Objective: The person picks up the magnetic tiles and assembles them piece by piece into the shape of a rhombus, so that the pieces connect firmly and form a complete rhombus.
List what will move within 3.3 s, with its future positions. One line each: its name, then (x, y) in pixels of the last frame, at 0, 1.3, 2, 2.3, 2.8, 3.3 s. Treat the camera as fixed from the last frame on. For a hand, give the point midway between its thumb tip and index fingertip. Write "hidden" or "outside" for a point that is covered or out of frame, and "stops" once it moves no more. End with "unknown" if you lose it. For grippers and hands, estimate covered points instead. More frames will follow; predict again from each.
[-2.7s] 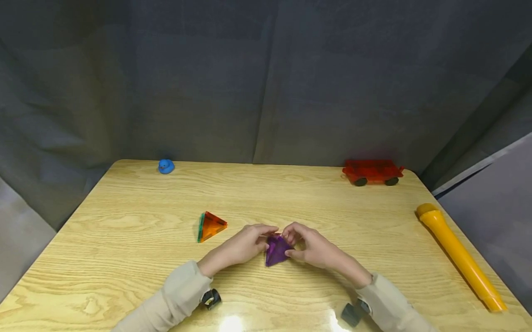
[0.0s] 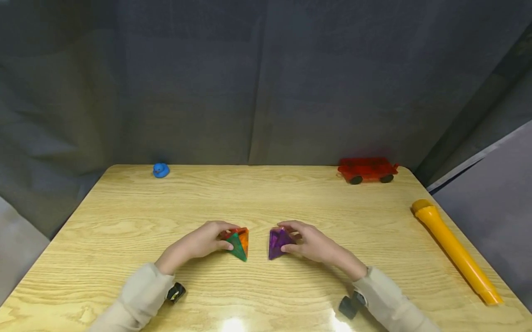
purple magnetic tile pyramid: (280, 243) (276, 241) (276, 240) (272, 242) (273, 239) (276, 231)
orange, green and red magnetic tile pyramid: (238, 243) (255, 241) (255, 241) (255, 242) (256, 240) (258, 232)
left hand: (246, 235) (263, 233) (263, 233) (265, 235) (266, 233) (268, 228)
right hand: (287, 234) (281, 233) (279, 232) (272, 231) (272, 229) (276, 222)

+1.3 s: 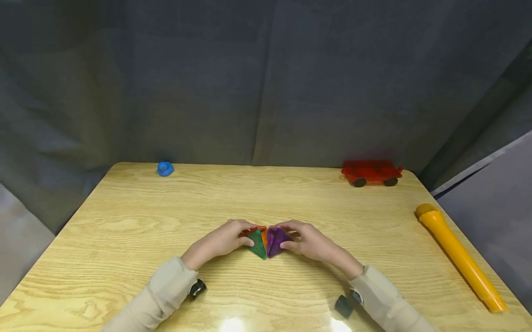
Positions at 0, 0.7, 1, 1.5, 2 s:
right hand: (284, 234) (282, 233) (274, 232) (275, 229) (279, 223)

